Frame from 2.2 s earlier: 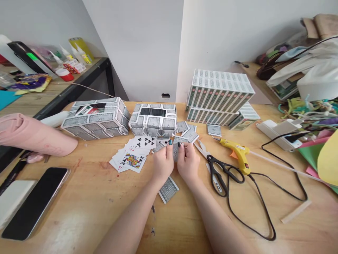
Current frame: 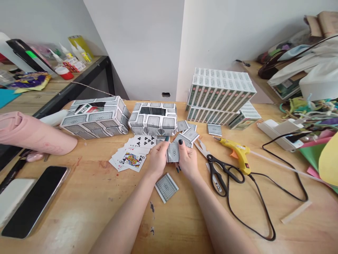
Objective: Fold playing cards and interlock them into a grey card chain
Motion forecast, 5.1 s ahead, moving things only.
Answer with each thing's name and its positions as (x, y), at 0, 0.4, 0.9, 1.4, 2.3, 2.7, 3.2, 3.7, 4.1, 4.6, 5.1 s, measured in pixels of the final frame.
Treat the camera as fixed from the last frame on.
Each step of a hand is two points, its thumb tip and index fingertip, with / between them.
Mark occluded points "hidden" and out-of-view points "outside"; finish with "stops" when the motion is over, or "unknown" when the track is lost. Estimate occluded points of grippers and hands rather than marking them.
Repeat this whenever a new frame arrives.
folded seven of clubs card with grey back: (173, 152) (171, 152) (173, 150) (172, 149) (180, 147) (178, 147) (176, 146) (172, 146) (168, 146) (171, 145) (172, 145)
folded six of clubs card with grey back: hidden hidden hidden hidden (162, 147) (162, 147) (162, 147) (162, 147) (162, 147) (157, 143) (151, 139)
left hand: (169, 140)/(167, 152) (168, 140)/(168, 148) (168, 142)/(163, 156) (164, 141)/(162, 154) (156, 145)/(153, 137) (156, 146)/(154, 138) (158, 144)/(153, 137) (162, 150)/(168, 143) (149, 142)/(150, 137) (155, 144)/(154, 139) (143, 140)/(145, 134)
right hand: (180, 142)/(178, 162) (178, 141)/(177, 164) (181, 141)/(178, 159) (180, 141)/(180, 157) (188, 142)/(188, 141) (186, 142)/(186, 141) (177, 145)/(176, 145) (180, 142)/(170, 151) (175, 143)/(172, 150) (177, 143)/(174, 149) (178, 143)/(175, 144)

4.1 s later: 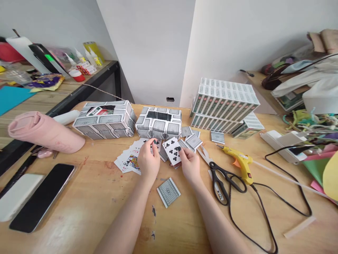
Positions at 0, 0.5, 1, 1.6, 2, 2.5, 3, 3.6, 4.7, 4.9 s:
folded seven of clubs card with grey back: (173, 150) (175, 150) (176, 150) (182, 154) (178, 154) (179, 154) (177, 155) (175, 154) (181, 153) (179, 153)
folded six of clubs card with grey back: (163, 153) (160, 148) (158, 143) (178, 147) (171, 146) (174, 147) (174, 149) (173, 149) (177, 149) (176, 149)
left hand: (154, 146)/(156, 141) (160, 147)/(159, 143) (149, 143)/(151, 138) (174, 154)/(180, 153) (170, 149)/(171, 143) (173, 146)/(170, 148) (171, 145)/(170, 145) (168, 143)/(162, 154) (175, 149)/(170, 151) (171, 145)/(167, 152)
right hand: (179, 148)/(176, 154) (181, 148)/(178, 154) (183, 149)/(179, 149) (187, 145)/(186, 152) (179, 150)/(178, 150) (181, 149)/(181, 149) (179, 151)/(179, 146) (180, 149)/(180, 146) (186, 148)/(186, 144) (183, 150)/(184, 145)

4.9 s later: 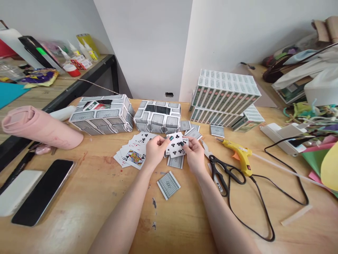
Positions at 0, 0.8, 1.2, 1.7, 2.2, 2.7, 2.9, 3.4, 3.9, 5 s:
left hand: (170, 140)/(166, 146) (171, 141)/(167, 145) (171, 141)/(168, 144) (171, 141)/(168, 141) (170, 141)/(169, 140) (169, 145)/(171, 141) (171, 145)/(173, 142) (174, 144)/(171, 143) (174, 141)/(169, 145) (171, 143)/(166, 146)
right hand: (182, 144)/(183, 139) (180, 144)/(178, 140) (180, 144)/(178, 140) (178, 145)/(176, 143) (178, 144)/(176, 142) (180, 144)/(181, 145) (179, 145)/(180, 145) (178, 145)/(179, 146) (178, 146)/(179, 147) (177, 148)/(176, 148)

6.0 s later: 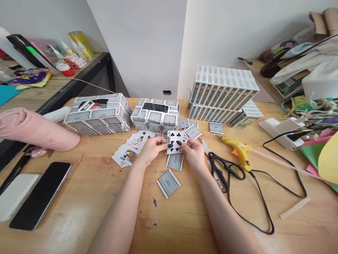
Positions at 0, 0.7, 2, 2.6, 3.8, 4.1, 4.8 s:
left hand: (173, 145)/(169, 146) (177, 145)/(172, 143) (171, 140)/(171, 144) (170, 142)/(173, 139) (172, 142)/(164, 147) (171, 139)/(168, 142) (174, 141)/(167, 147)
right hand: (179, 142)/(178, 141) (183, 141)/(184, 144) (180, 142)/(181, 144) (177, 144)/(177, 144) (179, 147)/(179, 149) (178, 144)/(176, 145) (179, 142)/(178, 143)

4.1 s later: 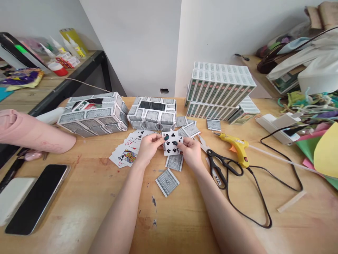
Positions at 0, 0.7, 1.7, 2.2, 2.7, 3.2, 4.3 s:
folded seven of clubs card with grey back: (173, 143) (175, 142) (176, 137) (172, 137) (180, 139) (179, 137) (184, 140)
folded six of clubs card with grey back: (171, 143) (173, 141) (174, 136) (171, 136) (179, 139) (178, 137) (183, 140)
left hand: (169, 138)/(166, 141) (172, 139)/(165, 146) (168, 138)/(168, 142) (164, 139)/(166, 139) (177, 148)/(180, 149) (172, 143)/(175, 139) (176, 149)/(184, 148)
right hand: (176, 142)/(175, 143) (177, 140)/(177, 141) (180, 137)/(176, 137) (178, 140)/(174, 144) (183, 140)/(178, 140) (185, 138)/(180, 135) (186, 139)/(183, 137)

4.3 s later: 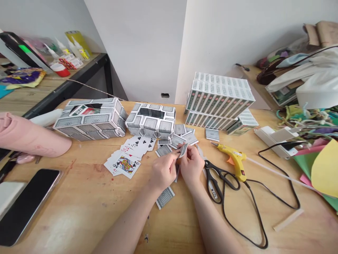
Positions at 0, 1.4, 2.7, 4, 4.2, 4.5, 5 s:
folded seven of clubs card with grey back: (182, 150) (172, 144) (163, 156) (161, 151) (161, 150) (160, 153) (169, 147)
folded six of clubs card with grey back: (181, 150) (171, 144) (162, 155) (158, 149) (158, 149) (158, 150) (168, 147)
left hand: (173, 159)/(181, 159) (166, 152)/(165, 153) (164, 148)/(166, 147) (162, 139)/(165, 141) (162, 141)/(163, 138) (163, 143)/(157, 137) (161, 143)/(161, 135)
right hand: (184, 149)/(181, 146) (178, 151)/(175, 148) (167, 153)/(161, 161) (164, 156)/(160, 153) (164, 156)/(161, 154) (164, 159)/(162, 160) (174, 148)/(171, 152)

